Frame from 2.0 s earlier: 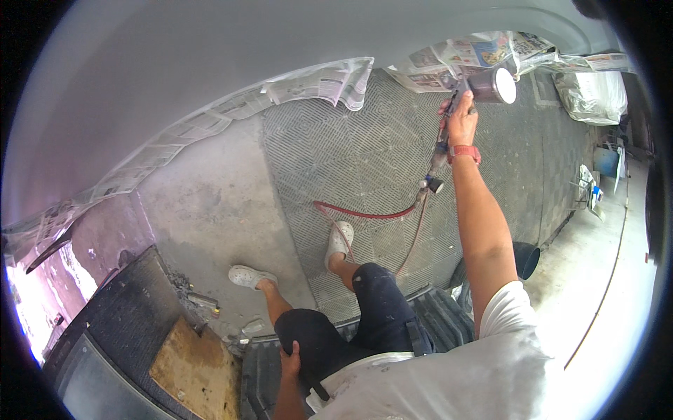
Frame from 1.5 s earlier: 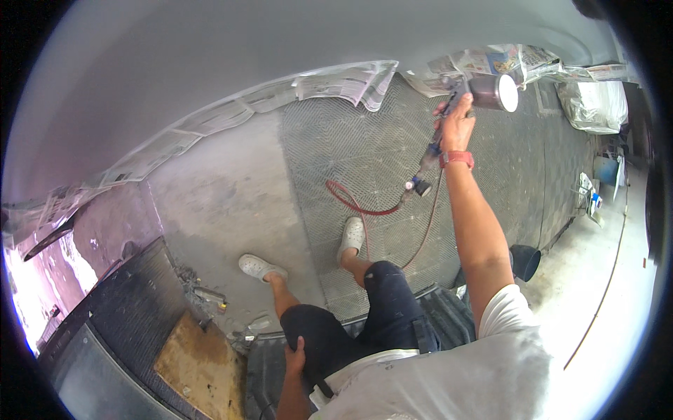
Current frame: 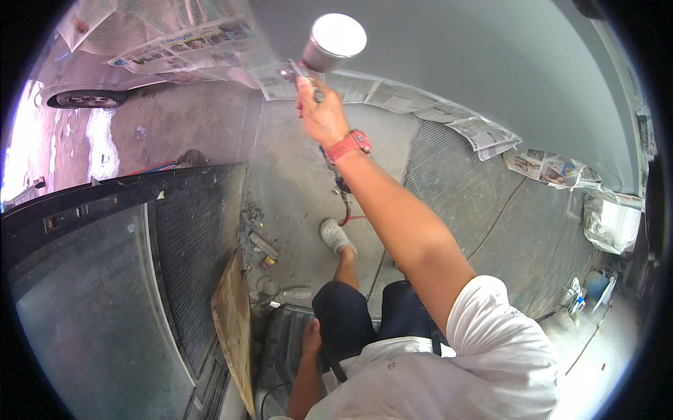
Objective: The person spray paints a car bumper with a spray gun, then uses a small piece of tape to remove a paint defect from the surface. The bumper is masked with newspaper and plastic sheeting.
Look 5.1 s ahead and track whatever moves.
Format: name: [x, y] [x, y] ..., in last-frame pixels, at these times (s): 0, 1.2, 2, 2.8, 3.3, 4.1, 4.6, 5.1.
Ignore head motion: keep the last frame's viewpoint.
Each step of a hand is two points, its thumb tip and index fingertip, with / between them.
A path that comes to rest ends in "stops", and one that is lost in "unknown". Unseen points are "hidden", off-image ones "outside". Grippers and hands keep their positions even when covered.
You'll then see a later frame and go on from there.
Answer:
paint spray gun with white-lidded cup: [309, 69] [561, 189] [578, 194] [463, 125] [318, 72] [501, 128] [563, 184] [585, 201]
red air hose: [346, 218] [510, 252] [508, 233] [418, 268] [344, 246] [434, 247] [497, 269] [523, 261]
left hand: [316, 319]/[315, 321] [386, 294]/[372, 294] [379, 300]/[365, 299] [301, 312]/[296, 311] [298, 314]/[297, 315] [308, 299]/[304, 298] [356, 292]/[344, 291] [381, 296]/[366, 293]
right hand: [301, 81]/[303, 69] [560, 191]/[546, 194] [580, 193]/[567, 193] [463, 133]/[445, 142] [302, 84]/[315, 72] [498, 134]/[483, 132] [560, 192]/[546, 197] [586, 203]/[573, 204]

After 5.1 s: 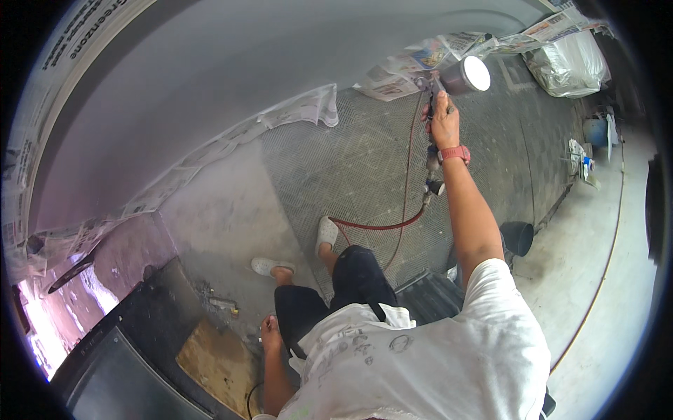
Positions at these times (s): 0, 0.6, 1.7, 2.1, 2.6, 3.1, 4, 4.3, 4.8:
paint spray gun with white-lidded cup: [443, 86] [474, 72] [130, 209] [95, 235] [131, 192] [332, 111] [496, 66] [513, 67] [370, 74]
red air hose: [379, 228] [371, 194] [209, 311] [175, 310] [199, 301] [306, 268] [415, 199] [403, 180] [310, 274]
left hand: [272, 316]/[270, 316] [271, 318]/[267, 318] [256, 343]/[260, 341] [252, 344]/[257, 342] [247, 333]/[251, 331] [243, 316]/[244, 316] [275, 303]/[270, 303] [275, 306]/[269, 305] [251, 303]/[249, 302]
right hand: [442, 90]/[427, 104] [474, 68]/[454, 76] [126, 221]/[138, 212] [92, 247]/[95, 227] [127, 209]/[138, 189] [322, 124]/[328, 139] [495, 67]/[480, 78] [510, 63]/[493, 70] [369, 79]/[349, 94]

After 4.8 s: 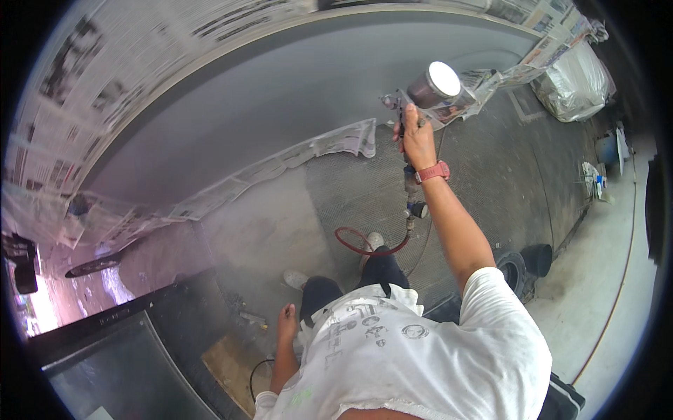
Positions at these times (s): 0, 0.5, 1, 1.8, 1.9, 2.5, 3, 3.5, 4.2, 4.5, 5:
paint spray gun with white-lidded cup: [410, 102] [215, 173] [139, 212] [250, 133] [292, 122] [464, 91] [510, 79] [506, 70] [221, 138] [146, 183] [101, 209]
red air hose: [365, 252] [260, 312] [223, 314] [271, 285] [293, 279] [421, 223] [445, 209] [427, 201] [258, 304] [224, 311] [204, 311]
left hand: [292, 304]/[288, 305] [256, 327]/[261, 329] [264, 337]/[273, 337] [262, 319]/[267, 322] [259, 315]/[264, 318] [301, 299]/[299, 302] [302, 298]/[298, 301] [300, 306]/[296, 309] [253, 312]/[259, 315] [255, 321]/[260, 322] [254, 328]/[262, 328]
right hand: [410, 105]/[396, 117] [210, 184]/[218, 191] [132, 226]/[140, 210] [242, 145]/[255, 154] [283, 133]/[291, 143] [460, 96]/[450, 111] [509, 80]/[498, 91] [507, 67]/[492, 78] [217, 145]/[224, 158] [142, 195]/[154, 195] [98, 221]/[107, 209]

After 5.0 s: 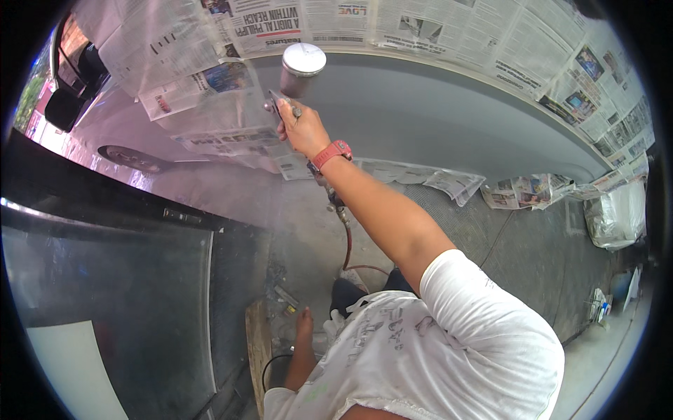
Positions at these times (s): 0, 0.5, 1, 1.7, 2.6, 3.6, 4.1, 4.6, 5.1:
paint spray gun with white-lidded cup: [286, 96] [463, 130] [550, 167] [589, 184] [549, 156] [290, 88] [453, 111] [563, 162] [592, 177]
red air hose: [347, 262] [410, 261] [494, 260] [525, 256] [479, 248] [335, 258] [397, 250] [489, 251] [533, 249]
left hand: [306, 306]/[309, 310] [313, 298]/[311, 305] [332, 284]/[327, 290] [372, 286]/[362, 290] [352, 279]/[344, 281] [300, 302]/[302, 306] [301, 296]/[302, 302] [325, 275]/[318, 280] [384, 286]/[374, 288]
right hand: [280, 103]/[282, 102] [458, 137]/[455, 134] [549, 170]/[537, 178] [591, 185]/[580, 189] [550, 160]/[534, 160] [283, 94]/[284, 92] [449, 115]/[438, 118] [563, 165]/[549, 164] [593, 178]/[583, 177]

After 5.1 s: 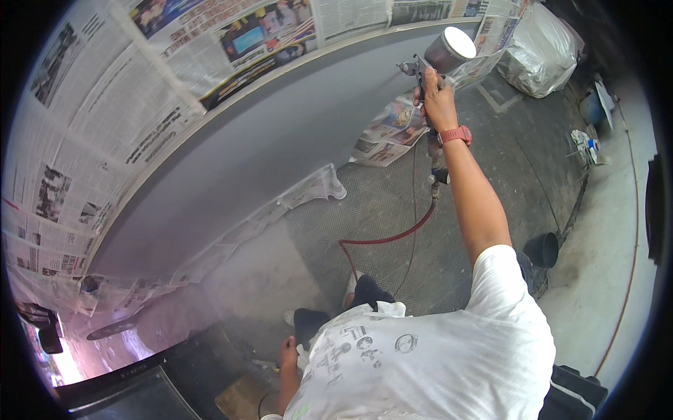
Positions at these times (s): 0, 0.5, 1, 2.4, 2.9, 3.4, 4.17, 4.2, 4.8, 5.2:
paint spray gun with white-lidded cup: [427, 66] [469, 63] [482, 231] [526, 228] [512, 235] [499, 248] [503, 230] [503, 230] [503, 230] hidden
red air hose: [387, 239] [433, 219] [437, 240] hidden [408, 217] [456, 306] [432, 44] stops
left hand: [291, 335]/[291, 337] [289, 324]/[288, 329] [318, 268]/[307, 272] [479, 238]/[464, 233] [487, 247]/[470, 235] [497, 241]/[481, 223] [510, 230]/[493, 226] [514, 219]/[498, 216] [589, 94]/[590, 88] [589, 69]/[589, 65]
right hand: [427, 67]/[414, 79] [465, 64]/[463, 68] [478, 234]/[478, 232] [519, 231]/[521, 229] [504, 238]/[506, 240] [494, 250]/[493, 254] [509, 228]/[506, 229] [511, 225]/[508, 226] [548, 197]/[548, 198] [544, 187]/[543, 192]

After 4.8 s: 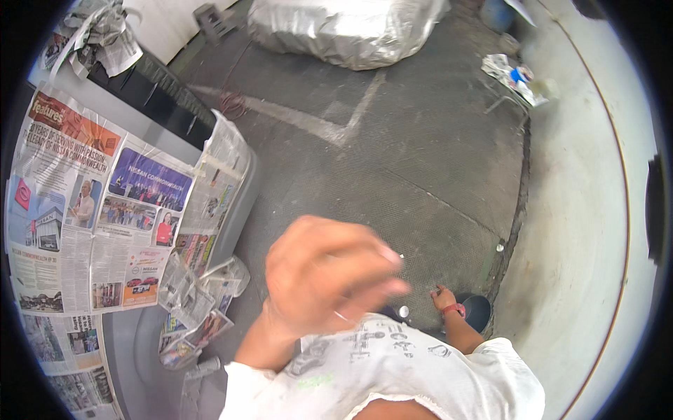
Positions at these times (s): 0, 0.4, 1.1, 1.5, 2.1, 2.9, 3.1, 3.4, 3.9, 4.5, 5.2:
small piece of masking tape: hidden hidden hidden hidden hidden hidden hidden hidden hidden [261, 19] [278, 28]
left hand: [391, 270]/[391, 250] [400, 35]/[391, 8] [325, 103]/[318, 110] [288, 76]/[286, 84] [272, 68]/[271, 77] [266, 29]/[261, 37] [264, 14]/[260, 21] outside/[248, 2] [252, 11]/[246, 14] [256, 21]/[256, 23] [278, 27]/[277, 29]
right hand: [429, 293]/[435, 285] [423, 273]/[429, 270] [409, 53]/[413, 55] [368, 48]/[373, 49] outside outside outside outside/[261, 4] [255, 1]/[253, 5] [265, 14]/[267, 18] outside

